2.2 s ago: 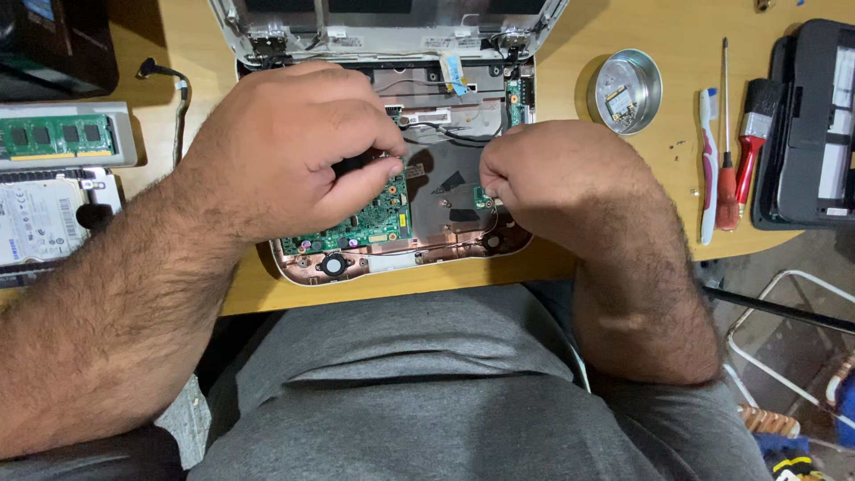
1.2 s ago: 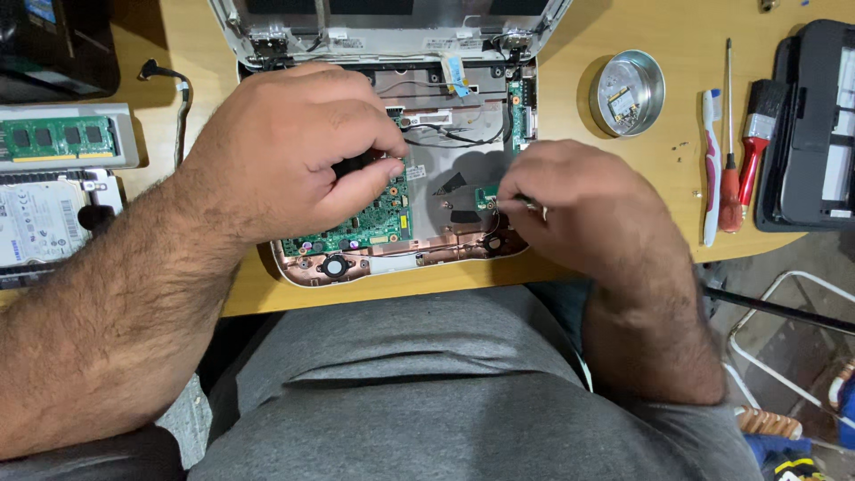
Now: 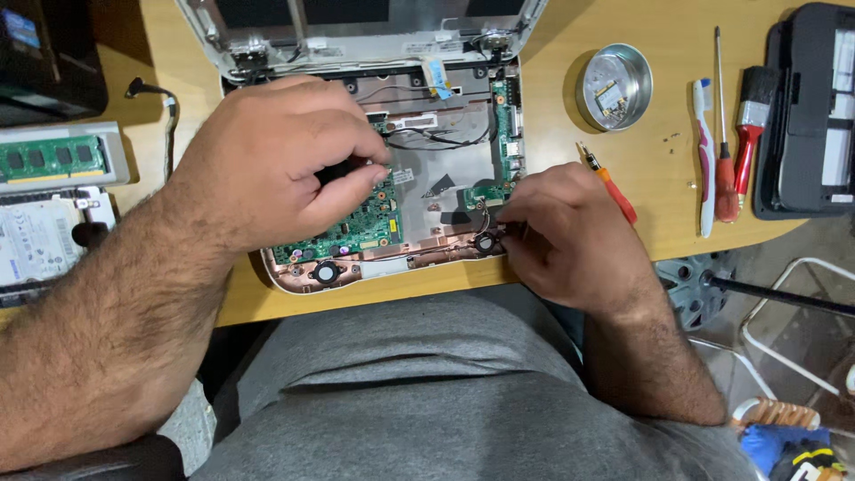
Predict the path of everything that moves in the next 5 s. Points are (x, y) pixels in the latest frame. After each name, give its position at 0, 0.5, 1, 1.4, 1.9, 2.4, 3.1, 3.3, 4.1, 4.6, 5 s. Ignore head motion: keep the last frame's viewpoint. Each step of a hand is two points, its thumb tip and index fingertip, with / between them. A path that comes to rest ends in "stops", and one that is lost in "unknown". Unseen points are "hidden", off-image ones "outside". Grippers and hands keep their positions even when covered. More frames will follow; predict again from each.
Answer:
right hand: (508, 238)/(501, 223) (504, 234)/(496, 249) (499, 230)/(499, 240) (495, 230)/(498, 238) (491, 217)/(492, 227) (483, 224)/(497, 244) (477, 243)/(484, 250) (480, 249)/(487, 251) (482, 212)/(466, 203) (486, 208)/(465, 199) (498, 211)/(481, 225)

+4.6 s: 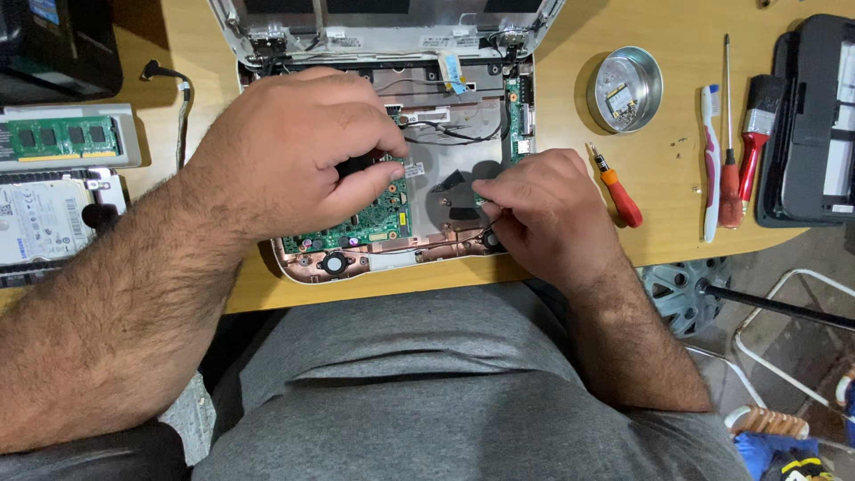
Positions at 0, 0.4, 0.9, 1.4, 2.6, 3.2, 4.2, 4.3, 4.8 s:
left hand: (399, 172)/(397, 158) (399, 172)/(397, 158) (397, 175)/(398, 159) (397, 174)/(398, 157) (400, 173)/(398, 159) (400, 173)/(398, 162) (397, 172)/(400, 162) (397, 173)/(399, 162) (413, 296)/(439, 271)
right hand: (496, 205)/(477, 195) (508, 208)/(491, 221) (511, 216)/(495, 222) (507, 213)/(492, 217) (509, 214)/(499, 227) (512, 214)/(506, 230) (507, 238)/(513, 234) (508, 236)/(508, 231) (499, 231)/(497, 229)

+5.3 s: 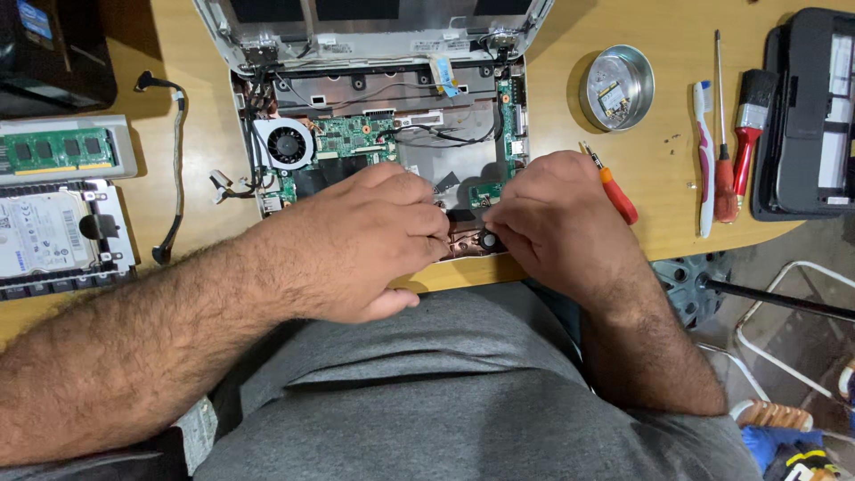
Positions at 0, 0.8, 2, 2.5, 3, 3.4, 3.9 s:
left hand: (411, 313)/(437, 257) (413, 317)/(439, 262) (415, 314)/(429, 264) (415, 312)/(436, 261) (410, 316)/(442, 260) (414, 319)/(436, 261) (432, 330)/(469, 263)
right hand: (490, 221)/(496, 230) (498, 236)/(490, 234) (477, 279)/(476, 252) (482, 272)/(488, 238) (478, 263)/(490, 241) (472, 268)/(472, 248) (490, 263)/(506, 241)

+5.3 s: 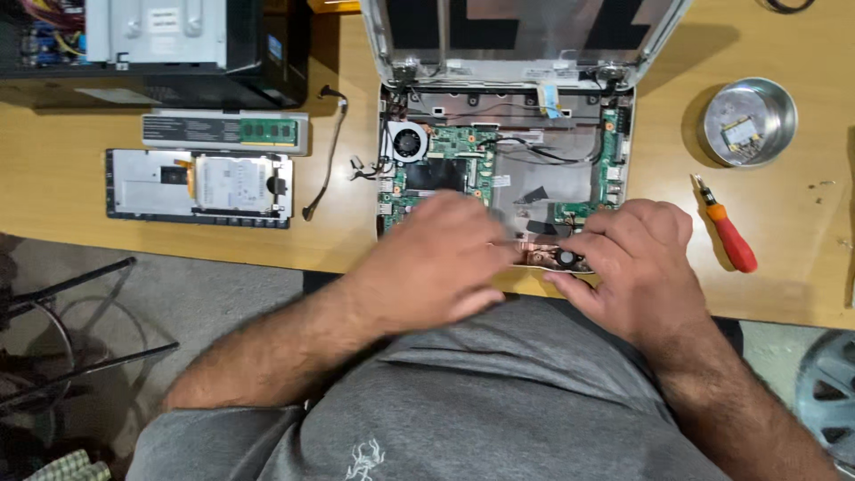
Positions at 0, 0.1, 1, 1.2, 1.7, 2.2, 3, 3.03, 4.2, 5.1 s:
black sleeved cable with connectors: (333, 152) (333, 152) (333, 152) (333, 152) (342, 144) (481, 247) (527, 236) (527, 236) (528, 241) (492, 243)
left hand: (502, 303)/(518, 264) (447, 246)/(461, 212) (314, 183)/(314, 161) (324, 194)/(307, 160) (306, 180)/(302, 166) (429, 274)/(458, 248) (493, 253)/(504, 253) (493, 252)/(502, 253) (496, 251)/(500, 256) (417, 235)/(418, 225)
right hand: (545, 280)/(569, 249) (547, 280)/(569, 251) (572, 280)/(592, 256) (574, 277)/(594, 257) (585, 279)/(606, 259) (627, 267)/(646, 246) (594, 231)/(587, 226) (593, 231)/(586, 227) (597, 223)/(583, 224) (607, 224)/(581, 227)

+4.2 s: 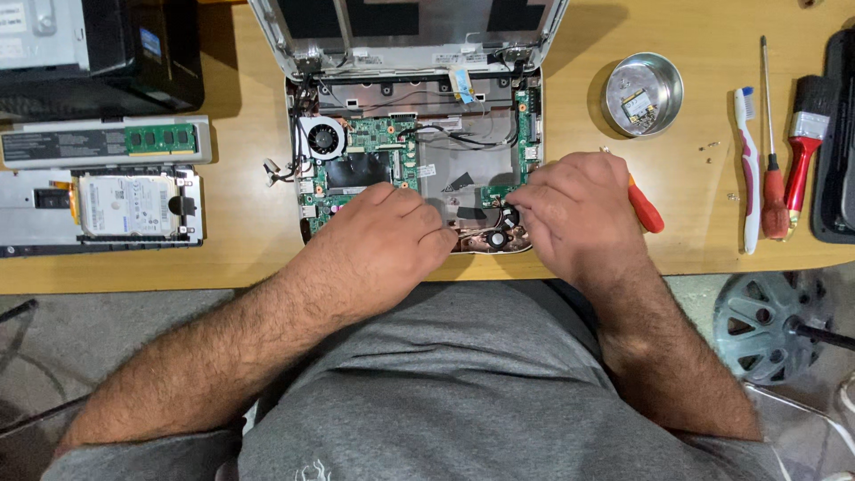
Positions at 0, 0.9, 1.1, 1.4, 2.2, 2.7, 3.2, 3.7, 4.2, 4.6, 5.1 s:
black sleeved cable with connectors: (461, 231) (428, 237) (421, 238) (406, 238) (412, 241) (415, 239) (427, 243) (431, 239) (437, 238) (451, 233) (463, 231)
left hand: (432, 244)/(436, 249) (349, 238)/(347, 228) (338, 237)/(335, 222) (337, 240)/(332, 230) (367, 228)/(366, 239) (361, 235)/(363, 242) (388, 238)/(386, 258) (375, 234)/(381, 249) (372, 248)/(379, 256) (434, 252)/(426, 249) (431, 248)/(445, 240)
right hand: (525, 205)/(512, 208) (534, 205)/(510, 210) (530, 204)/(509, 212) (500, 214)/(489, 232) (438, 254)/(435, 249) (442, 257)/(436, 250) (444, 258)/(441, 252) (474, 247)/(471, 245) (507, 239)/(503, 239) (508, 231)/(503, 231) (508, 228)/(509, 222)

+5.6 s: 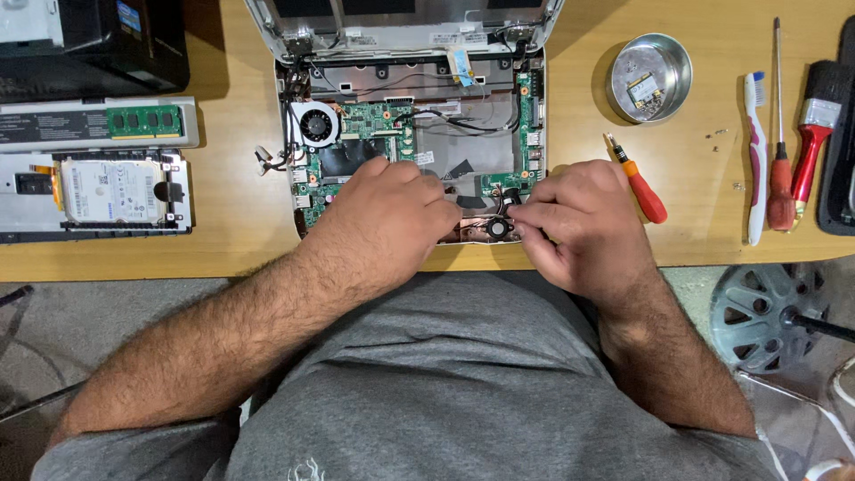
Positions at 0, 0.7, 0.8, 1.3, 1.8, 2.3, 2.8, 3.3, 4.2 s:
black sleeved cable with connectors: (465, 220) (462, 217) (458, 215) (460, 217) (455, 218) (456, 218) (427, 225) (409, 226) (395, 227)
left hand: (430, 231)/(438, 230) (445, 240)/(432, 240) (444, 242)/(429, 244) (455, 258)/(440, 238) (447, 249)/(435, 249) (447, 244)/(442, 247) (370, 248)/(362, 223) (348, 264)/(343, 237) (366, 261)/(364, 239)
right hand: (515, 223)/(512, 219) (509, 214)/(514, 223) (507, 211)/(513, 213) (521, 232)/(511, 221) (511, 239)/(489, 226) (500, 246)/(483, 236) (496, 255)/(488, 235) (458, 275)/(446, 242) (415, 280)/(397, 242)

